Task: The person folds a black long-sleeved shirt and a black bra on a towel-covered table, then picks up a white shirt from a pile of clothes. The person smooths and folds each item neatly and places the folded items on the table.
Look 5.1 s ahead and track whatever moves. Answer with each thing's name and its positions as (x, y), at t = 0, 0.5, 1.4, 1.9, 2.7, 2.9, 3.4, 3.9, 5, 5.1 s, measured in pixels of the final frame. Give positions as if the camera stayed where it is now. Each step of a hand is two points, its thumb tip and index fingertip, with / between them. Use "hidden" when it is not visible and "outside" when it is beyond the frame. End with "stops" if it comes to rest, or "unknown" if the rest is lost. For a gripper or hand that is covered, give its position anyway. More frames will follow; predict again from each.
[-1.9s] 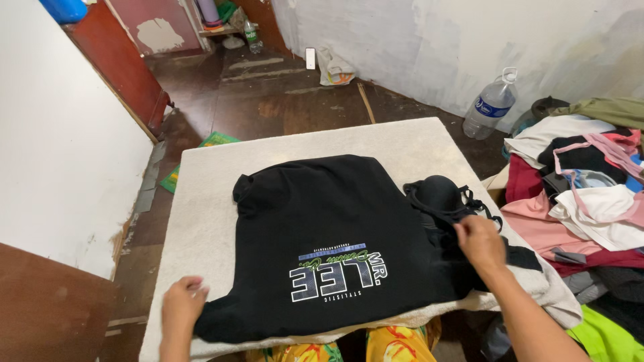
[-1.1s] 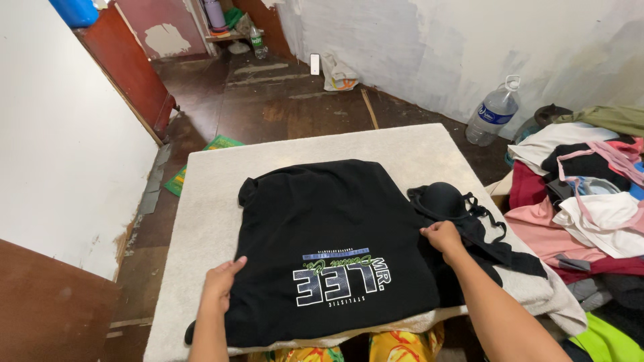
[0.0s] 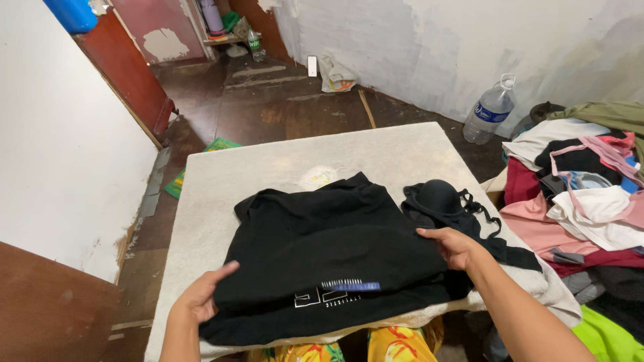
black T-shirt with MR. LEE print: (330, 261) (331, 256) (322, 162) (327, 224) (332, 241) (329, 240) stops
left hand: (234, 265)/(243, 275) (187, 213)/(202, 216) (205, 204)/(195, 192) (233, 283)/(228, 286) (250, 244)/(244, 236) (248, 235)/(243, 231) (223, 187)/(223, 188) (246, 260)/(239, 261) (246, 258)/(235, 255) (239, 262)/(221, 254)
right hand: (421, 232)/(417, 241) (451, 167)/(446, 172) (444, 163)/(456, 165) (429, 243)/(443, 249) (325, 292)/(315, 275) (314, 306)/(305, 283) (310, 309)/(303, 281) (400, 240)/(399, 231) (410, 239)/(414, 241) (414, 232)/(416, 233)

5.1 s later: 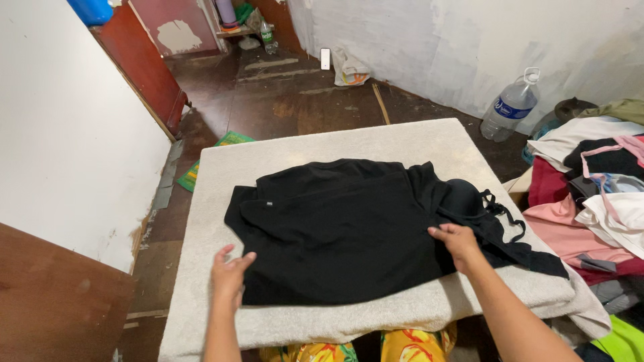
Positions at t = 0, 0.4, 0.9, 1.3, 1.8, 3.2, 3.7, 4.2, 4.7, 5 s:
black T-shirt with MR. LEE print: (340, 233) (343, 246) (336, 246) (333, 238) (331, 236) (325, 225) (274, 231) (290, 222) (307, 215) (292, 126)
left hand: (250, 257)/(232, 248) (248, 305)/(243, 295) (247, 245)/(229, 237) (240, 234)/(244, 230) (247, 232)/(231, 220) (286, 205)/(284, 204) (102, 189)/(114, 205) (130, 229)/(110, 240) (197, 194)/(221, 193) (100, 109)/(106, 84)
right hand: (430, 230)/(432, 230) (444, 269)/(448, 268) (407, 207)/(412, 212) (411, 191)/(416, 194) (398, 197)/(404, 193) (355, 251)/(364, 238) (417, 176)/(409, 164) (466, 148)/(464, 140) (440, 153)/(430, 155) (476, 63)/(469, 53)

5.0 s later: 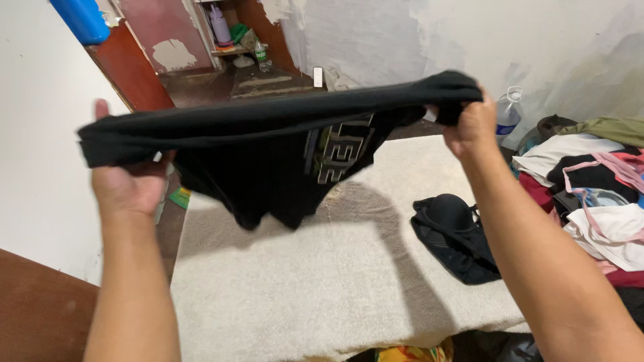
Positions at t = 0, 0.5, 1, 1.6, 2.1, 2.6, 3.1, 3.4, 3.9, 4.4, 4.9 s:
black T-shirt with MR. LEE print: (282, 146) (299, 237) (296, 260) (305, 261) (305, 261) (304, 261) (309, 253) (312, 240) (311, 201) (324, 249) (316, 247)
black bra: (453, 233) (453, 233) (453, 233) (454, 229) (457, 204) (469, 218) stops
left hand: (93, 130)/(100, 106) (167, 303)/(172, 284) (162, 328)/(166, 311) (369, 301)/(356, 267) (342, 292)/(325, 263) (239, 348)/(225, 334) (182, 342)/(192, 313) (170, 307)/(173, 286) (140, 228)/(137, 210) (175, 331)/(182, 298) (172, 328)/(176, 309)
right hand: (458, 86)/(451, 77) (446, 258)/(428, 246) (442, 291)/(441, 282) (465, 245)/(471, 226) (457, 223)/(479, 203) (449, 285)/(455, 288) (460, 275)/(458, 276) (453, 244)/(466, 256) (490, 180)/(491, 179) (458, 297)/(471, 292) (459, 300)/(472, 302)

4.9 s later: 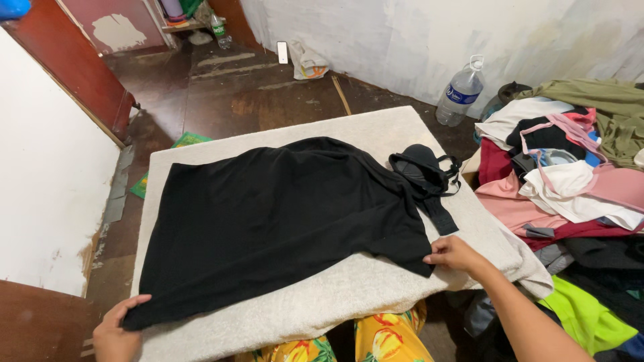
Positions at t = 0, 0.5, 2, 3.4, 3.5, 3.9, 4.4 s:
black T-shirt with MR. LEE print: (287, 221) (294, 235) (285, 206) (287, 221) (285, 220) (274, 204) (289, 169)
left hand: (143, 315)/(145, 296) (137, 341)/(151, 326) (106, 250)/(92, 259) (112, 288)/(105, 290) (109, 283)/(105, 284) (101, 204)/(103, 200) (90, 230)/(97, 235)
right hand: (426, 258)/(438, 259) (451, 234)/(462, 240) (425, 149)/(428, 138) (453, 181)/(450, 182) (451, 174)/(448, 174) (413, 129)/(411, 126) (456, 130)/(453, 127)

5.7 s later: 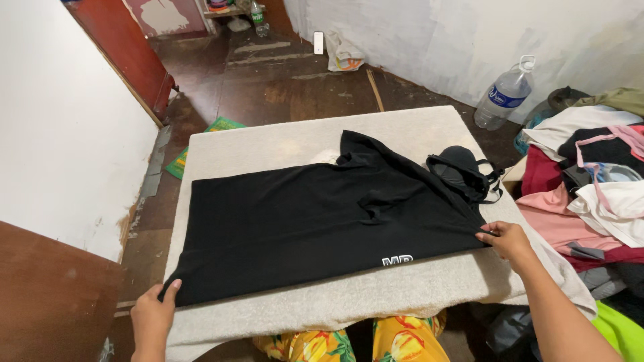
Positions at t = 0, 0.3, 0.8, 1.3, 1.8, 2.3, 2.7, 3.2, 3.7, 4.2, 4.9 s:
black T-shirt with MR. LEE print: (322, 223) (326, 228) (323, 227) (324, 224) (322, 227) (322, 227) (321, 230) (304, 250) stops
left hand: (180, 282)/(163, 289) (192, 272)/(179, 289) (195, 271)/(178, 273) (194, 258)/(174, 254) (290, 269)/(264, 250) (209, 286)/(176, 284) (185, 286)/(168, 294) (160, 304)/(134, 305) (349, 240)/(357, 246) (364, 234)/(384, 247) (379, 277)/(383, 267)
right hand: (476, 235)/(481, 231) (475, 237)/(485, 232) (370, 229)/(366, 212) (373, 218)/(372, 204) (322, 292)/(317, 258) (447, 265)/(446, 239) (460, 262)/(447, 241) (459, 286)/(448, 277) (416, 215)/(413, 208) (405, 209)/(404, 209) (422, 240)/(427, 255)

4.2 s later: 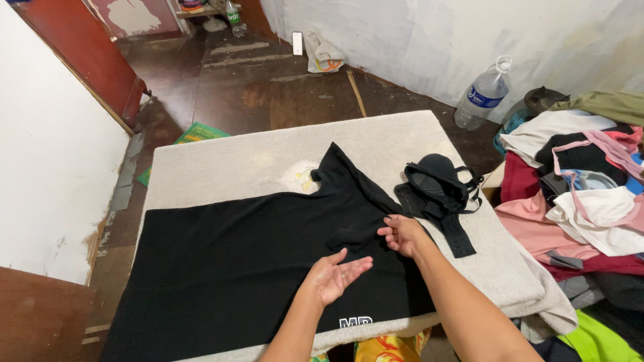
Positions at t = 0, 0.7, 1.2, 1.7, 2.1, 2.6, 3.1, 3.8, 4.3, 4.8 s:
black T-shirt with MR. LEE print: (277, 269) (277, 269) (274, 267) (276, 270) (276, 266) (280, 260) (280, 256) (285, 258) (298, 253) (289, 255)
left hand: (344, 248)/(366, 260) (361, 292)/(365, 281) (354, 287)/(346, 251) (361, 292)/(359, 264) (367, 293)/(337, 257) (367, 290)/(338, 255) (338, 269)/(315, 239) (212, 205)/(212, 201) (180, 222)/(172, 217) (139, 213)/(138, 213)
right hand: (386, 218)/(385, 217) (404, 251)/(409, 265) (409, 264)/(411, 237) (361, 284)/(363, 256) (423, 220)/(423, 212) (412, 205)/(416, 197) (357, 237)/(365, 211) (366, 222)/(381, 195) (396, 188)/(404, 170) (401, 169)/(403, 171)

